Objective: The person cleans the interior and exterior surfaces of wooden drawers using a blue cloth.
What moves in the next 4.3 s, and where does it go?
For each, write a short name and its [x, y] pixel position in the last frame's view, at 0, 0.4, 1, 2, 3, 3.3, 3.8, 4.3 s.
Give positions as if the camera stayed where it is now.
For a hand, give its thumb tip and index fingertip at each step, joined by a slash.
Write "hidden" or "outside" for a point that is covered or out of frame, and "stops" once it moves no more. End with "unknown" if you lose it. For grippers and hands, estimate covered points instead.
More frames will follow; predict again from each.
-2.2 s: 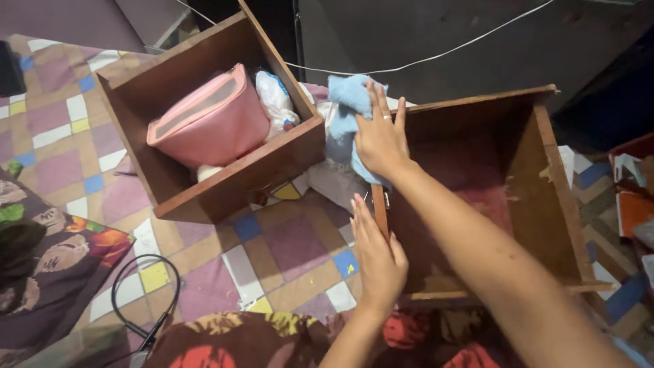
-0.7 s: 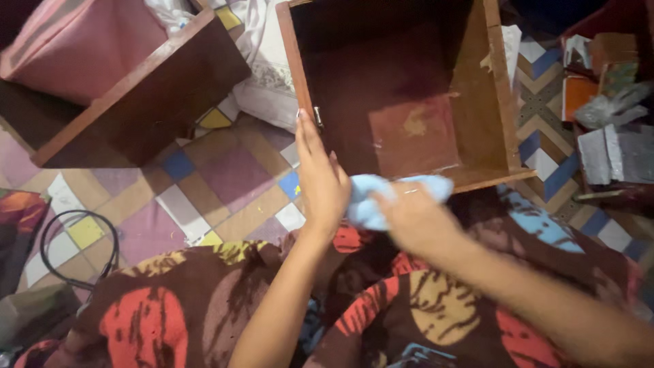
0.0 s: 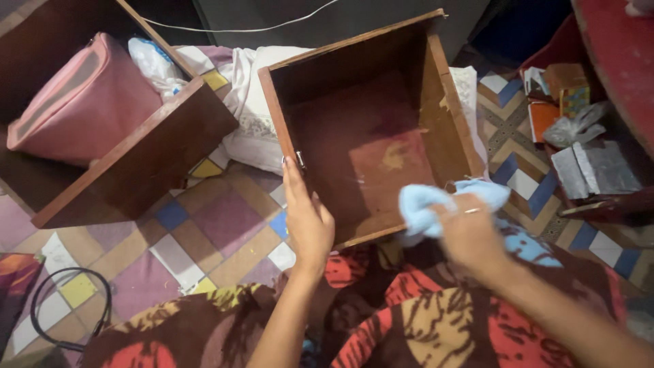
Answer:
light blue cloth: [441, 204] [373, 231] [385, 229] [364, 236] [363, 244] [411, 212] [280, 123] [301, 153]
left hand: [312, 195]/[284, 158] [317, 199]/[288, 159] [314, 194]/[288, 157] [313, 194]/[285, 156] [311, 195]/[281, 157] [312, 192]/[278, 158] [312, 197]/[282, 172] [328, 199]/[266, 172]
right hand: [437, 220]/[433, 208] [364, 249]/[355, 236] [369, 251]/[358, 232] [345, 244]/[343, 233] [391, 249]/[366, 232] [439, 197]/[400, 176] [267, 125]/[246, 101] [327, 196]/[295, 186]

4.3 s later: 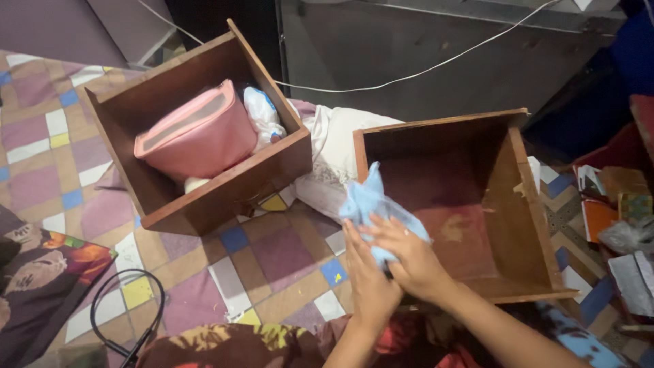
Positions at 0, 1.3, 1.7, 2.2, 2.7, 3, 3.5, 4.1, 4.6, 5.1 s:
light blue cloth: [376, 210] [367, 200] [348, 168] [368, 220] [359, 208] [394, 297] [418, 117] [503, 223] [494, 179] [497, 198]
empty wooden drawer: [458, 206] [456, 215] [456, 211] [456, 214] [454, 213] [460, 215] [444, 209] [450, 212] [460, 215] [457, 215]
left hand: [395, 259]/[346, 223] [386, 269]/[367, 229] [377, 259]/[350, 227] [385, 275]/[344, 234] [381, 261]/[329, 232] [383, 275]/[332, 223] [379, 266]/[367, 215] stops
right hand: [394, 255]/[365, 239] [372, 233]/[360, 208] [341, 149]/[330, 136] [363, 232]/[347, 214] [353, 213]/[340, 198] [385, 330]/[365, 300] [432, 114]/[419, 94] [552, 250]/[519, 219] [532, 190]/[503, 168] [531, 207]/[510, 191]

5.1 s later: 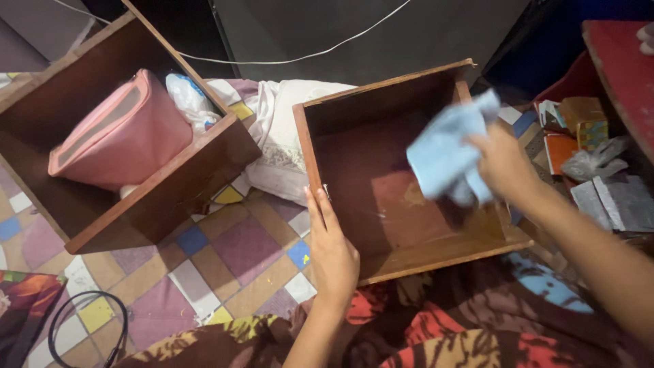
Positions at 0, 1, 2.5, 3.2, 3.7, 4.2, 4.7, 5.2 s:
light blue cloth: [452, 151] [415, 104] [603, 172] [562, 50] [427, 51] [372, 58] [543, 16] [502, 72]
empty wooden drawer: [404, 176] [407, 181] [474, 176] [459, 127] [470, 116] [457, 116] [465, 125] [464, 119]
left hand: [334, 239]/[316, 189] [335, 237]/[318, 187] [488, 132]/[440, 148] [390, 58]/[361, 73] [318, 69]/[335, 75] [290, 77]/[333, 77] [305, 78]/[341, 75] [355, 69]/[345, 72]
right hand: [486, 156]/[464, 142] [432, 130]/[406, 106] outside [522, 71]/[570, 26] [409, 92]/[414, 54] [337, 104]/[335, 51] [485, 32]/outside [465, 111]/[472, 71]

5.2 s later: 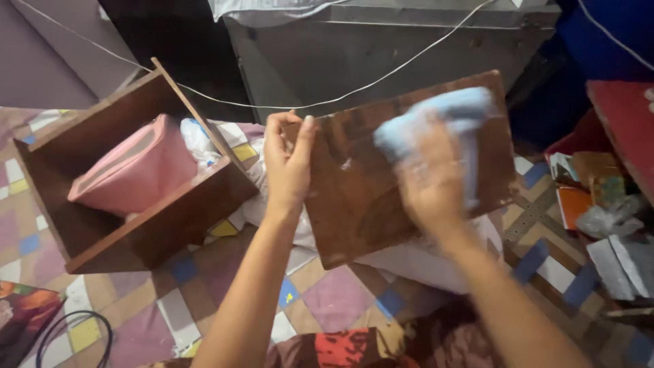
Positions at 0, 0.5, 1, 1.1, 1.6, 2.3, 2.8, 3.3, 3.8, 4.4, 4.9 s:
light blue cloth: [439, 128] [345, 119] [464, 174] [380, 196] [460, 100] [454, 165] [479, 84] [411, 81] [347, 197] [330, 130] [474, 157]
empty wooden drawer: [401, 169] [404, 165] [397, 166] [396, 168] [395, 183] [391, 168] [395, 178] [397, 170] [398, 172] [405, 169] [404, 167]
left hand: [307, 123]/[302, 125] [261, 120]/[293, 123] [291, 116]/[298, 124] [288, 117]/[297, 126] [273, 126]/[294, 133] [275, 122]/[289, 129] [276, 133]/[296, 136] [281, 129]/[290, 135] [266, 136]/[289, 138] [251, 138]/[289, 135] [311, 129]/[288, 119]
right hand: [410, 160]/[412, 126] [316, 174]/[301, 138] [424, 205]/[434, 171] [345, 243]/[343, 207] [426, 101]/[452, 67] [423, 188]/[438, 156] [458, 77]/[483, 47] [381, 92]/[389, 63] [324, 242]/[313, 217] [313, 185]/[287, 148] [441, 195]/[448, 162]

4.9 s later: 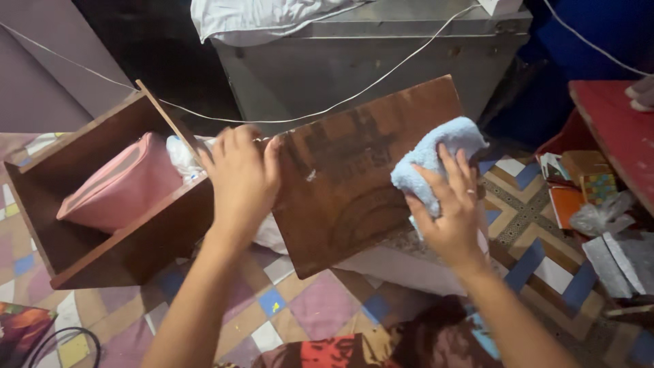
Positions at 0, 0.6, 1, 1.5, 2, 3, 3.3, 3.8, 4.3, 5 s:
light blue cloth: [437, 162] [475, 218] [511, 252] [557, 218] [559, 154] [331, 176] [446, 127] [317, 204] [320, 226] [336, 195]
empty wooden drawer: [370, 174] [343, 203] [431, 174] [371, 181] [374, 193] [398, 205] [389, 212] [395, 206] [405, 205] [392, 206]
left hand: [277, 140]/[256, 131] [447, 111]/[396, 124] [304, 75]/[300, 118] [240, 158]/[265, 175] [302, 212]/[271, 187] [297, 213]/[270, 174] [301, 210]/[273, 177] [268, 209]/[272, 179] [301, 213]/[278, 182] [283, 210]/[270, 181]
right hand: [409, 200]/[413, 168] [471, 229]/[485, 210] [588, 216]/[624, 204] [590, 223]/outside [599, 192]/[636, 167] [303, 217]/[293, 184] [426, 140]/[429, 100] [316, 248]/[289, 210] [305, 272]/[290, 230] [336, 230]/[313, 206]

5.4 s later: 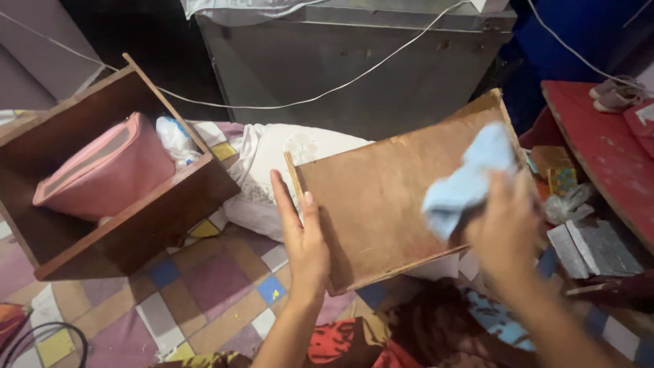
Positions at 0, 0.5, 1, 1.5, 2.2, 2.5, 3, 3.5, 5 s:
light blue cloth: [472, 182] [457, 116] [343, 208] [367, 162] [375, 197] [391, 137] [468, 251] outside [335, 255]
empty wooden drawer: [409, 199] [401, 196] [418, 189] [410, 184] [412, 189] [409, 186] [404, 234] [439, 218] [411, 204]
left hand: [308, 197]/[276, 169] [309, 192]/[285, 164] [315, 195]/[284, 164] [301, 195]/[281, 167] [300, 199]/[279, 172] [310, 200]/[280, 172] [430, 173]/[393, 134] [437, 116]/[408, 133] [291, 146]/[310, 171]
right hand: [483, 210]/[487, 168] [467, 126]/[464, 98] [349, 237]/[328, 209] [360, 196]/[346, 162] [372, 239]/[360, 197] [400, 165]/[382, 122] [465, 263]/[460, 231] [587, 218]/[622, 186] [345, 275]/[324, 239]

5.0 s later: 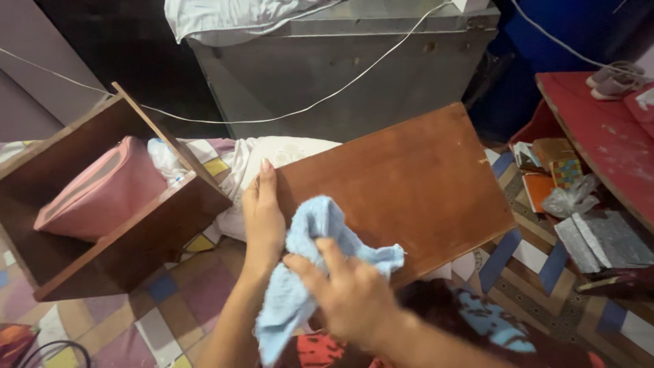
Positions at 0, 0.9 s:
light blue cloth: [312, 266] [481, 128]
right hand: [324, 285]/[299, 250] [486, 137]/[493, 105]

